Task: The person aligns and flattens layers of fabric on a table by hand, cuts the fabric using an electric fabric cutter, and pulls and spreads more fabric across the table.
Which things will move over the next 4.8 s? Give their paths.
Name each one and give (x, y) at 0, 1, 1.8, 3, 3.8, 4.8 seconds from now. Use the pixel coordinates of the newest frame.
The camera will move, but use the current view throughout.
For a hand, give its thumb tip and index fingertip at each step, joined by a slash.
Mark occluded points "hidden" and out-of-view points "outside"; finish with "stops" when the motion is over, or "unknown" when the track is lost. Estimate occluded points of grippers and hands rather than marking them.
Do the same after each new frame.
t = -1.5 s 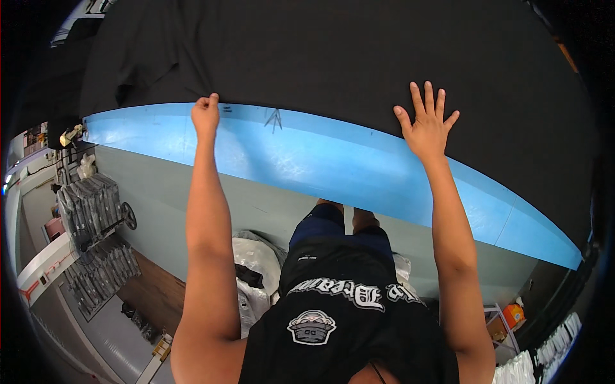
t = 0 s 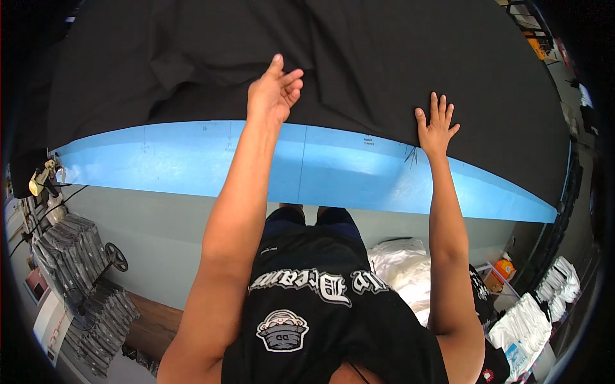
black fabric sheet: (356, 62) (329, 65) (338, 71) (321, 57) (253, 21) (202, 57)
left hand: (278, 57)/(286, 68) (161, 105)/(170, 108) (158, 110)/(160, 129) (169, 103)/(157, 116) (172, 84)/(170, 86) (85, 133)/(93, 135)

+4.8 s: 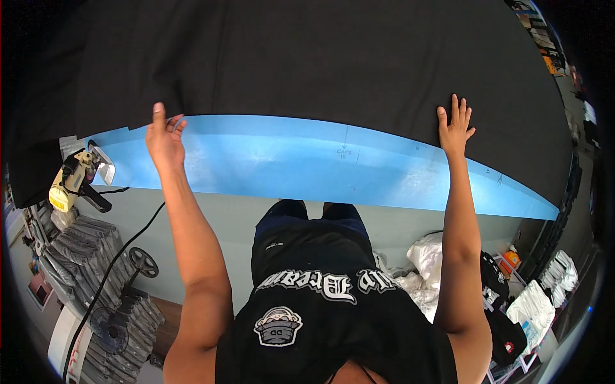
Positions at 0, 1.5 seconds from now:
left hand: (158, 106)/(166, 111) (174, 102)/(162, 106)
right hand: (439, 109)/(454, 96) (387, 108)/(406, 86)

